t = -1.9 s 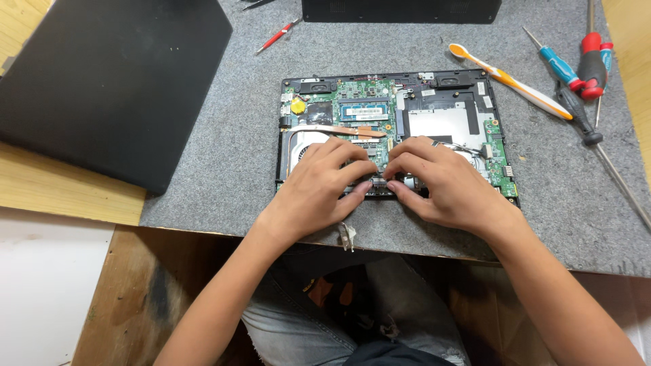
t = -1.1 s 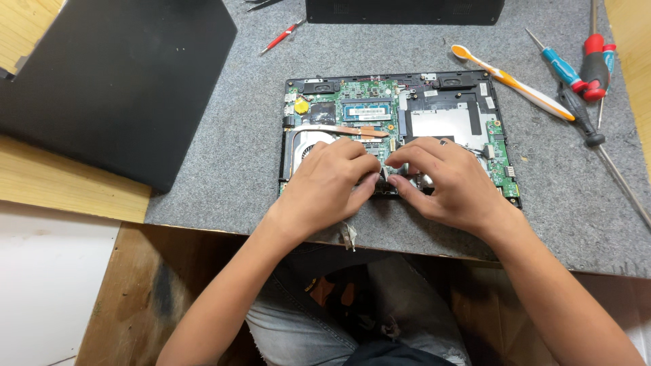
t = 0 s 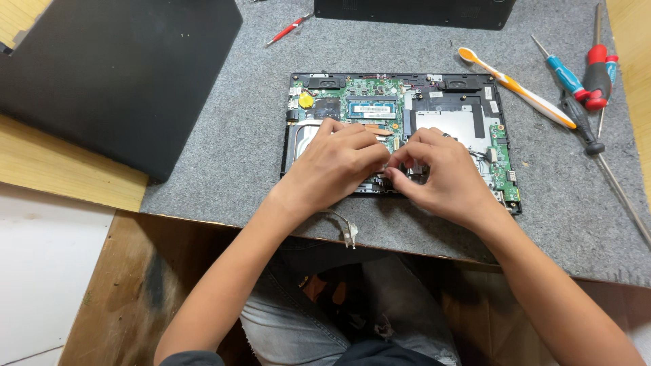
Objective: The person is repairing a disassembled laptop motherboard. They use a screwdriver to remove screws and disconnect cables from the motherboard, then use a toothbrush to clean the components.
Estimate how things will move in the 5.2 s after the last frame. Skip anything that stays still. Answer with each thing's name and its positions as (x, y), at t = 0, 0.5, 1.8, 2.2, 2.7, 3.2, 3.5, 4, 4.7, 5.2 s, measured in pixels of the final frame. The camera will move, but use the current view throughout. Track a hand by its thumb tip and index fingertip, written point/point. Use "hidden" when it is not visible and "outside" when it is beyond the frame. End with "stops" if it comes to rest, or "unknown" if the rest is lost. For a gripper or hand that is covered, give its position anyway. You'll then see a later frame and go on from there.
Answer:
black cable with flat silver connector: (382, 171) (382, 177) (385, 179) (384, 177) (384, 175) (378, 169) (334, 146) (315, 135) (356, 153) (391, 151)
left hand: (386, 163)/(380, 162) (382, 180)/(373, 172) (378, 183)/(376, 173) (371, 182)/(376, 176) (371, 183)/(375, 177) (367, 169)/(374, 161) (338, 147)/(340, 148) (316, 141)/(318, 145) (351, 158)/(356, 152) (383, 155)/(384, 151)
right hand: (389, 172)/(392, 170) (391, 174)/(396, 172) (391, 181)/(394, 175) (399, 181)/(393, 174) (398, 181)/(394, 170) (414, 159)/(410, 151) (437, 132)/(432, 130) (437, 138)/(433, 134) (436, 139)/(430, 134) (431, 144)/(430, 134)

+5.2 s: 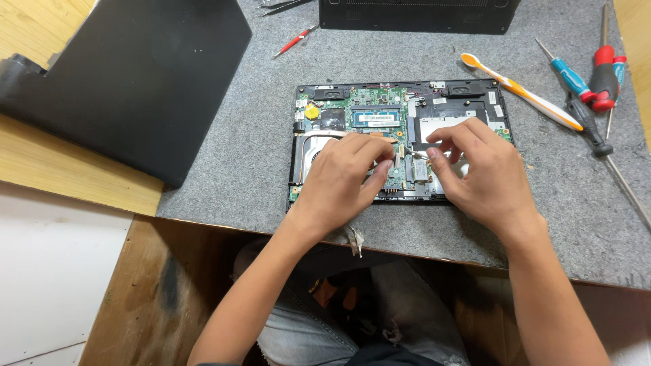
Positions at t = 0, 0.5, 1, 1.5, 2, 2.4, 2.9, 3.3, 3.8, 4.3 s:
black cable with flat silver connector: (393, 160) (325, 145) (324, 157) (337, 152) (332, 131) (342, 127) (346, 142) (351, 169) stops
left hand: (385, 164)/(386, 160) (323, 151)/(326, 148) (321, 159)/(323, 158) (337, 162)/(336, 142) (329, 135)/(327, 130) (338, 132)/(336, 126) (339, 141)/(348, 136) (342, 169)/(344, 166) (344, 168)/(338, 170) (348, 170)/(340, 173)
right hand: (433, 151)/(431, 142) (432, 156)/(430, 144) (429, 157)/(428, 146) (429, 158)/(427, 146) (428, 163)/(427, 149) (426, 165)/(426, 148) stops

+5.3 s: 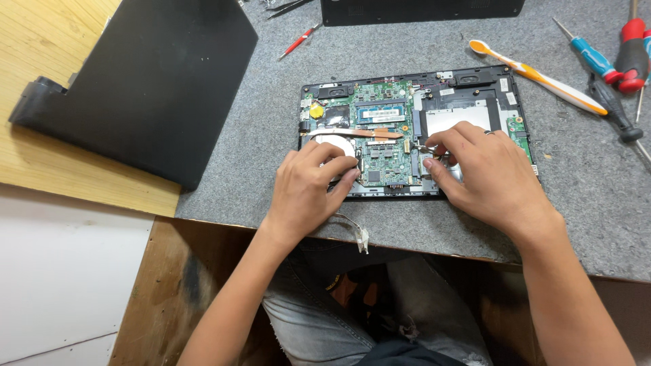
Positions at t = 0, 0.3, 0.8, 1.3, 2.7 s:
left hand: (356, 171)/(353, 166) (357, 168)/(352, 165) (350, 188)/(344, 182) (351, 178)/(351, 168) (341, 173)/(344, 172)
right hand: (430, 164)/(432, 146) (429, 165)/(430, 149) (427, 165)/(429, 148) (424, 162)/(426, 144) (356, 169)/(353, 161)

